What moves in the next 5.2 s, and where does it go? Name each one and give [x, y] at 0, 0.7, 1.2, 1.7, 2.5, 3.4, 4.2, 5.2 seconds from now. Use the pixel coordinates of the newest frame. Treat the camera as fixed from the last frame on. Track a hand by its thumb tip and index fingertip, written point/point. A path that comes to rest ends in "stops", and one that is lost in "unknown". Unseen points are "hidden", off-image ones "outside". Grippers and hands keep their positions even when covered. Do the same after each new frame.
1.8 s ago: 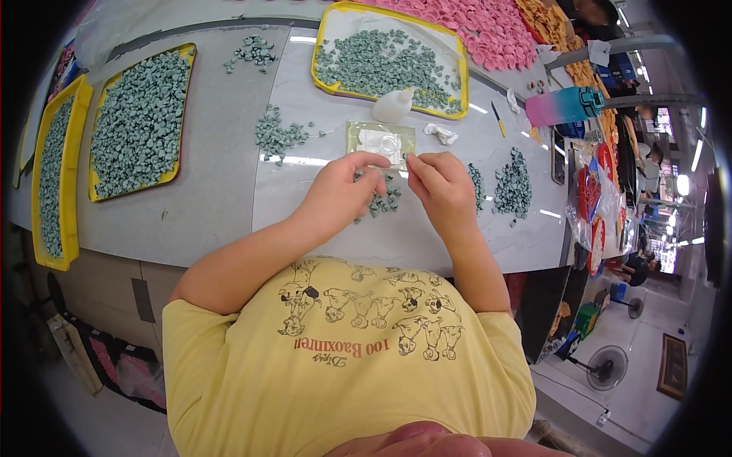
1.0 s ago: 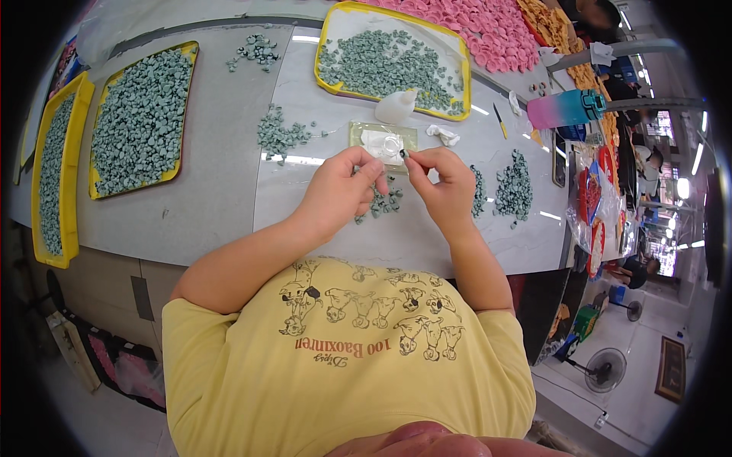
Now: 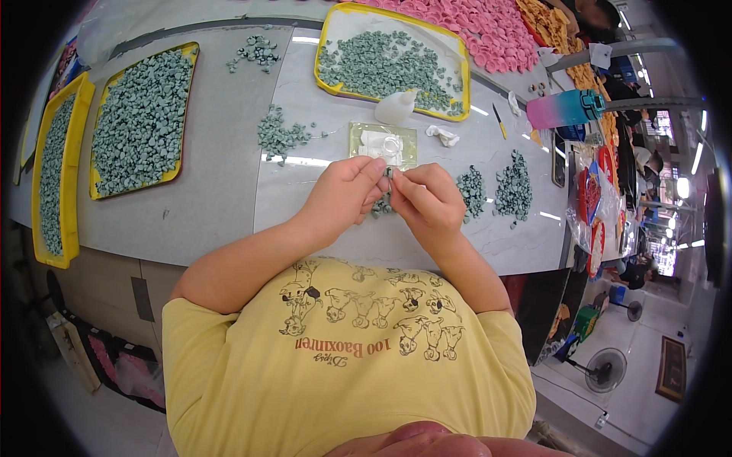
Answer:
small grey-green plastic piece: [389, 173] [402, 172] [402, 180] hidden hidden hidden hidden hidden
small grey-green plastic piece: hidden hidden hidden hidden [404, 176] [413, 155] [417, 158] [419, 162]
left hand: [380, 160]/[382, 188] [392, 172]/[393, 186] [393, 180]/[388, 191] [383, 175]/[390, 182] [400, 179]/[403, 193] [397, 185]/[398, 190] [393, 175]/[396, 170] [396, 165]/[391, 188]
right hand: [398, 183]/[398, 176] [411, 184]/[411, 169] [422, 189]/[417, 178] [458, 186]/[455, 175] [416, 189]/[416, 178] [425, 176]/[421, 162] [421, 164]/[426, 161] [425, 170]/[428, 168]

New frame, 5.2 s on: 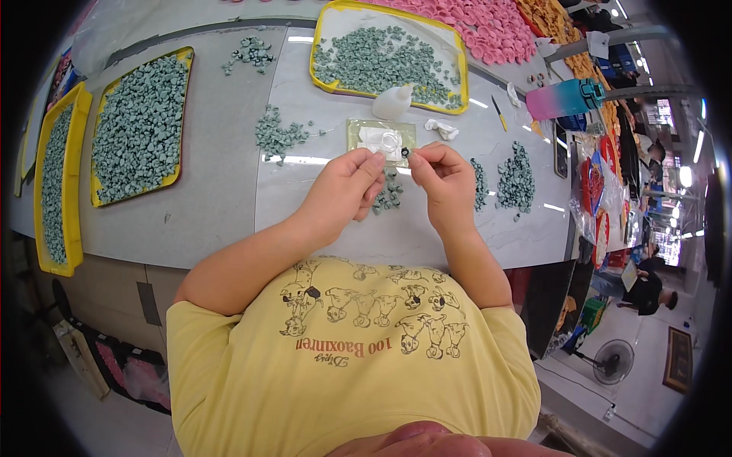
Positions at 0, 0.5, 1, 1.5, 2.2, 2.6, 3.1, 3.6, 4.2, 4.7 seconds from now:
small grey-green plastic piece: [405, 152] [396, 160] [387, 170] hidden hidden hidden hidden hidden hidden hidden
small grey-green plastic piece: hidden hidden hidden hidden hidden [399, 170] [407, 164] [391, 144] [406, 153] [396, 164]
left hand: [382, 156]/[378, 177] [377, 150]/[377, 180] [379, 154]/[376, 179] [384, 159]/[379, 184] [390, 175]/[399, 186] [395, 174]/[398, 184] [395, 183]/[396, 188] [387, 180]/[392, 182] [382, 161]/[381, 173] [379, 152]/[377, 179]
right hand: [411, 159]/[414, 157] [401, 168]/[406, 166] [392, 179]/[398, 178] [441, 155]/[437, 146] [424, 182]/[419, 164] [411, 182]/[409, 169] [413, 179]/[413, 169] [406, 168]/[396, 148] [414, 159]/[412, 160] [402, 174]/[406, 167]

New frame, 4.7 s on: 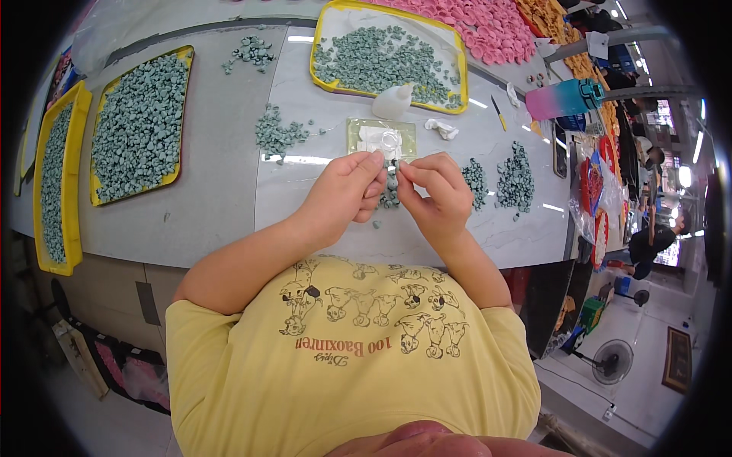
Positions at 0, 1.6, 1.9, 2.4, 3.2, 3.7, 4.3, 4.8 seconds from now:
small grey-green plastic piece: hidden hidden [404, 183] [403, 159] [395, 147] [397, 163] [388, 173] hidden
left hand: [379, 152]/[376, 179] [382, 169]/[393, 177] [396, 179]/[401, 193] [380, 173]/[391, 176] [376, 170]/[382, 165] [378, 154]/[380, 180] [380, 159]/[379, 187] [394, 172]/[387, 199]
right hand: [402, 173]/[405, 167] [455, 181]/[456, 173] [410, 190]/[416, 176] [408, 173]/[411, 165] [402, 161]/[404, 150] [402, 172]/[407, 169] [390, 183]/[396, 179] [444, 163]/[442, 149]

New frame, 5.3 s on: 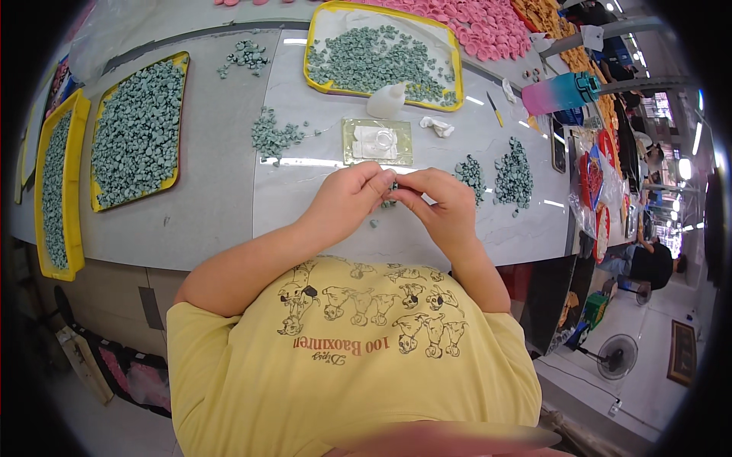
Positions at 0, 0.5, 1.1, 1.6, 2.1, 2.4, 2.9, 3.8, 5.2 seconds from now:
crumpled white tissue: [437, 126] [437, 126] [437, 126] [406, 142] [397, 169] [408, 159] [387, 170] [450, 136] [454, 131]
left hand: [390, 175]/[385, 198] [379, 164]/[381, 197] [385, 186]/[380, 189] [386, 186]/[377, 191] [389, 186]/[382, 188] [390, 188]/[385, 194] [396, 182]/[397, 188] [410, 196]/[400, 208] [443, 166]/[449, 180]
right hand: [397, 194]/[397, 176] [401, 194]/[401, 176] [425, 165]/[422, 148] [426, 156]/[423, 142] [420, 197]/[411, 178] [428, 187]/[424, 168] [422, 190]/[416, 177] [477, 150]/[474, 137] [456, 183]/[460, 172]

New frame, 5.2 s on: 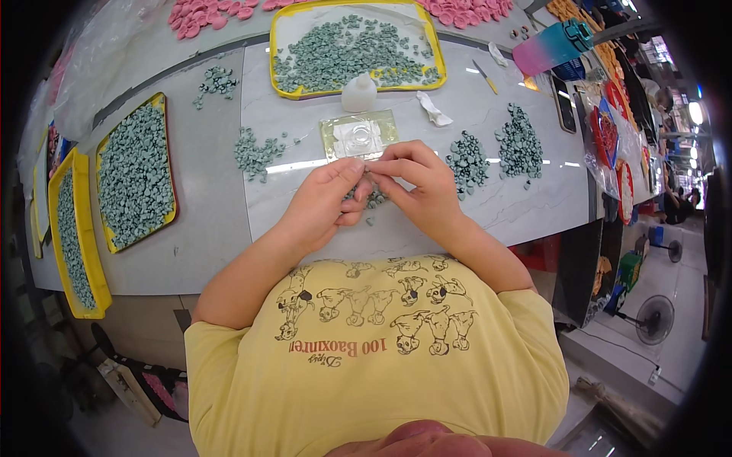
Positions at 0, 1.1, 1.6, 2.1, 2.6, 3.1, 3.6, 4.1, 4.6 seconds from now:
small grey-green plastic piece: [366, 167] [315, 136] [331, 134] [338, 143] [340, 150] [318, 173] [305, 180] hidden hidden
left hand: [357, 162]/[369, 177] [295, 159]/[308, 166] [298, 158]/[312, 157] [317, 163]/[329, 159] [311, 157]/[321, 158] [307, 158]/[308, 176] [296, 167]/[296, 188] [296, 175]/[299, 191] [314, 180]/[320, 197]
right hand: [380, 178]/[376, 166] [336, 153]/[318, 138] [337, 140]/[338, 136] [347, 146]/[345, 145] [350, 160]/[346, 150] [333, 185]/[326, 176] [318, 196]/[309, 185] [332, 182]/[324, 170] [410, 190]/[405, 187]

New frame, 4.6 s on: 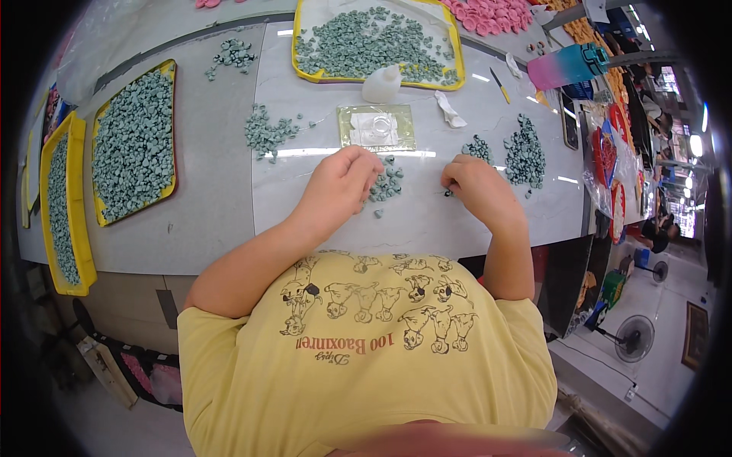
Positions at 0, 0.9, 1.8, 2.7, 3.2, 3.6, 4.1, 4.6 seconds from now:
small grey-green plastic piece: hidden [377, 159] [368, 124] [387, 137] [361, 162] [358, 168] hidden hidden
left hand: [378, 159]/[378, 179] [371, 153]/[381, 168] [354, 160]/[362, 158] [357, 153]/[361, 160] [349, 151]/[353, 170] [347, 154]/[348, 175] [369, 174]/[362, 196] [352, 166]/[364, 165]
right hand: [457, 185]/[452, 181] [389, 171]/[386, 156] [386, 148]/[372, 128] [398, 143]/[393, 142] [377, 173]/[375, 166] [368, 179]/[367, 173] [448, 156]/[441, 148] [436, 158]/[431, 147]

